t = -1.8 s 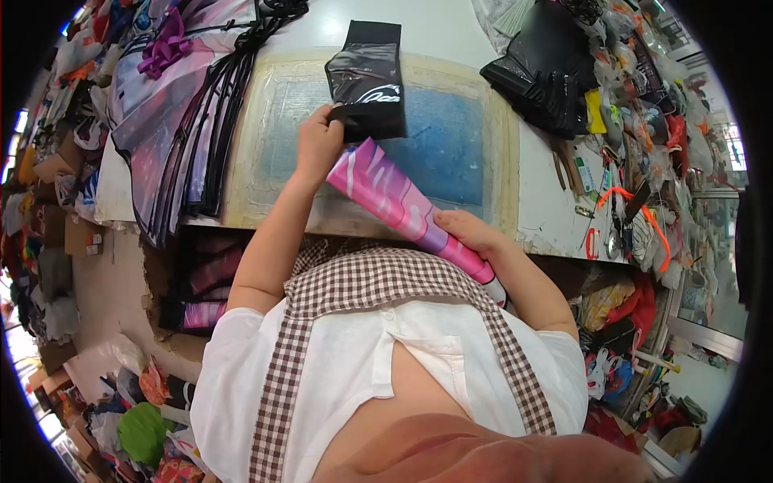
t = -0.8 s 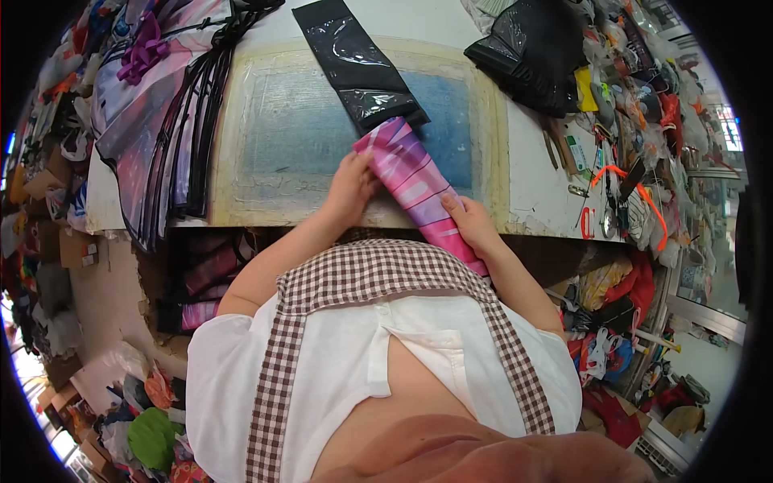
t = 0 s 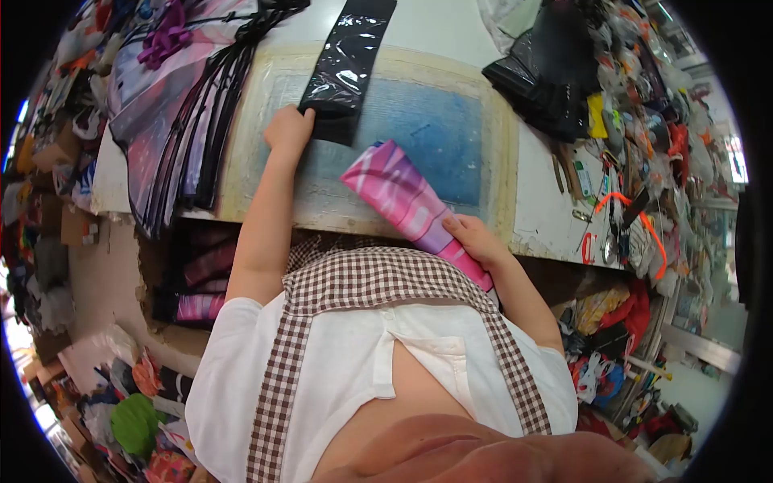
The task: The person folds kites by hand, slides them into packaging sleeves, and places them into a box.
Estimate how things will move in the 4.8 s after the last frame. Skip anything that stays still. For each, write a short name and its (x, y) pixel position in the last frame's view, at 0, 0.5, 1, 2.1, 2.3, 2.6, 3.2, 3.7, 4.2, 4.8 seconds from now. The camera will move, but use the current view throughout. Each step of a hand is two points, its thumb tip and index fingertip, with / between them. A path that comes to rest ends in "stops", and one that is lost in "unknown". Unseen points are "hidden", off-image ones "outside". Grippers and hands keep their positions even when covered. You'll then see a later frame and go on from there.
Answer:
pink and purple butterfly kite: (417, 213) (397, 201) (404, 196) (294, 117) (220, 150) (162, 290) hidden hidden hidden hidden
black and clear plastic sleeve: (345, 63) (337, 89) (338, 88) (276, 97) (195, 144) (143, 289) hidden hidden hidden hidden
pink and purple butterfly kite: (159, 82) (159, 82) (159, 82) (159, 82) (159, 82) (159, 82) (159, 82) (177, 45) (158, 47) (192, 81)
left hand: (305, 110)/(299, 113) (322, 158)/(331, 150) (346, 155)/(356, 159) (326, 150)/(334, 139) (251, 184)/(258, 171) (184, 290)/(186, 282) (140, 263)/(141, 266) (172, 133)/(173, 133) (141, 113)/(141, 106) (170, 286)/(172, 270)
right hand: (444, 215)/(437, 227) (412, 197)/(401, 218) (426, 195)/(425, 207) (375, 188)/(369, 185) (327, 198)/(320, 194) (312, 197)/(308, 199) (389, 175)/(389, 177) (385, 173)/(390, 177) (380, 166)/(385, 170) (352, 78)/(314, 94)

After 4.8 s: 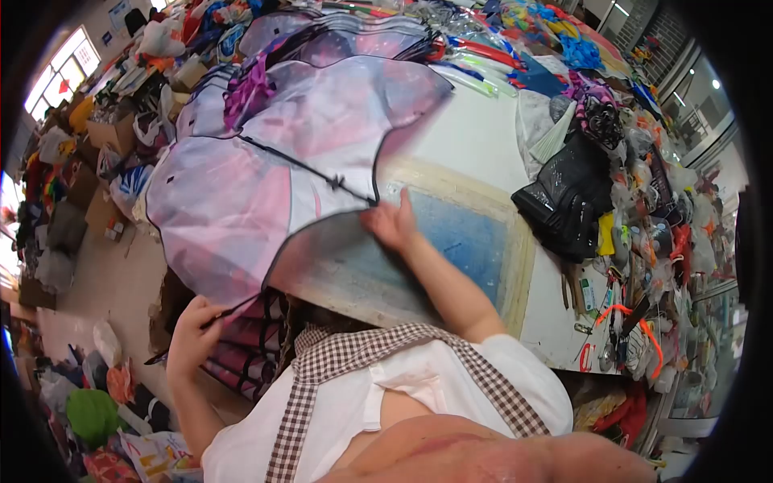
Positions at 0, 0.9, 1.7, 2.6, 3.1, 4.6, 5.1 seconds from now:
pink and purple butterfly kite: (296, 163) (281, 213) (296, 142) (474, 82) (390, 220) (376, 197) (388, 195)
left hand: (215, 323)/(222, 309) (256, 194)/(261, 186) (257, 117)/(213, 78) (255, 63)/(254, 60) (394, 265)/(403, 245) (290, 180)/(256, 172) (274, 133)/(283, 132)
right hand: (405, 190)/(373, 198) (374, 120)/(379, 111) (381, 106)/(384, 101) (604, 124)/(606, 110) (475, 272)/(469, 264) (374, 164)/(393, 145) (376, 163)/(393, 145)

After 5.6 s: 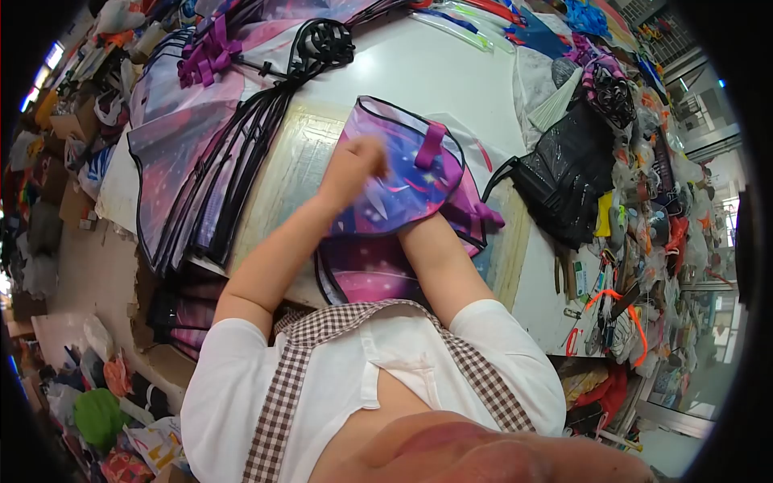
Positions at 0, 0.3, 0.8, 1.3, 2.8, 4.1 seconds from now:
pink and purple butterfly kite: (405, 187) (399, 190) (398, 209) (394, 207) (401, 213) (402, 217)
left hand: (386, 150)/(389, 155) (371, 177)/(359, 147) (380, 193)/(380, 160) (375, 202)/(378, 169) (373, 217)/(379, 182) (341, 231)/(355, 216)
right hand: (356, 145)/(355, 120) (359, 166)/(349, 141) (433, 222)/(437, 214) (404, 160)/(417, 134) (461, 209)/(465, 186) (458, 209)/(464, 198)

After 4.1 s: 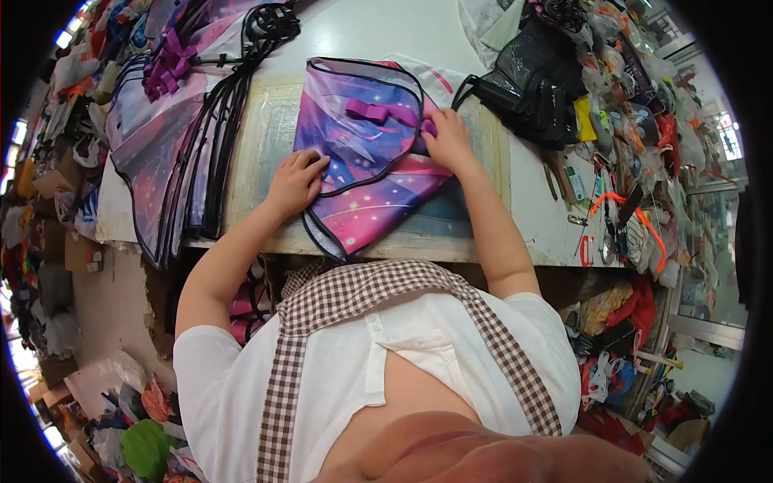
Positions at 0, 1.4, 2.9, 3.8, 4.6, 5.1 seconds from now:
pink and purple butterfly kite: (372, 147) (374, 117) (376, 164) (372, 166) (400, 190) (475, 207)
left hand: (317, 174)/(327, 156) (335, 151)/(340, 127) (337, 160)/(319, 155) (359, 143)/(339, 156) (343, 132)/(332, 146) (493, 87)/(493, 85)
right hand: (426, 129)/(429, 117) (420, 159)/(415, 138) (425, 159)/(440, 159) (377, 149)/(408, 151) (383, 182)/(406, 179) (482, 204)/(495, 223)

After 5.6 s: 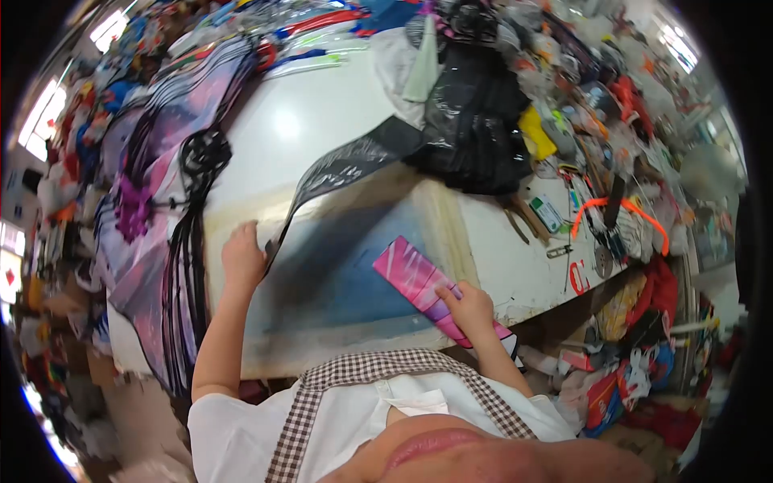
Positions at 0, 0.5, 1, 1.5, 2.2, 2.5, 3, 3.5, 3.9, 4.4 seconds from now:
pink and purple butterfly kite: (432, 293) (339, 337) (376, 333) (335, 312) (174, 400) (254, 438) hidden hidden hidden hidden
black and clear plastic sleeve: (341, 169) (293, 226) (283, 257) (270, 269) (162, 400) (246, 439) hidden hidden hidden hidden
bunch of purple straps: (133, 208) (133, 208) (133, 208) (133, 208) (133, 208) (133, 208) (133, 208) (133, 208) (133, 208) (86, 178)
left hand: (260, 236)/(256, 228) (266, 273)/(270, 274) (321, 311)/(324, 302) (302, 289)/(303, 278) (203, 403)/(202, 393) (266, 433)/(281, 429) (155, 340)/(153, 337) (160, 320)/(159, 312) (157, 219)/(152, 211) (91, 155)/(90, 155)
right hand: (435, 290)/(457, 299) (353, 326)/(367, 336) (384, 321)/(407, 328) (382, 339)/(391, 327) (294, 348)/(291, 343) (299, 337)/(299, 338) (340, 319)/(343, 301) (319, 320)/(317, 301) (333, 317)/(328, 287) (360, 313)/(350, 293)

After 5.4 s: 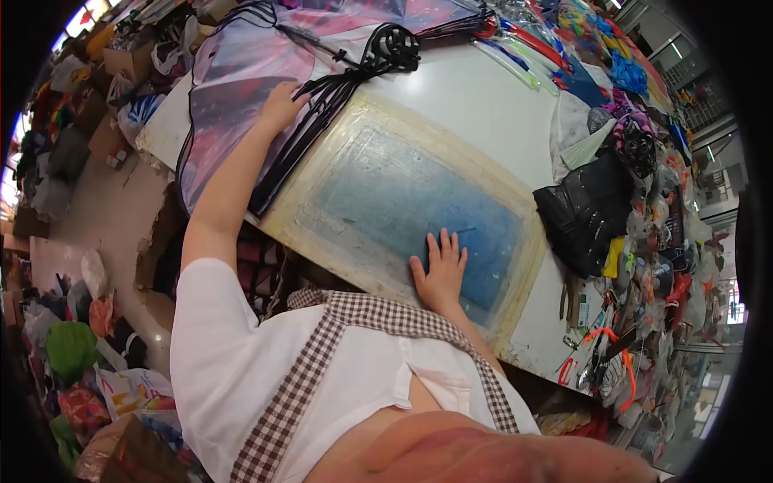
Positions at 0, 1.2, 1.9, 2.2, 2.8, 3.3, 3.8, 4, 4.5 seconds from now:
left hand: (305, 96)/(299, 86) (471, 237)/(471, 224) unknown
right hand: (416, 259)/(432, 236) (469, 243)/(468, 225) (528, 377)/(531, 384) (516, 350)/(513, 348) (501, 333)/(497, 329) (471, 310)/(467, 306) (453, 263)/(452, 266) (445, 262)/(448, 270) (443, 263)/(445, 271)

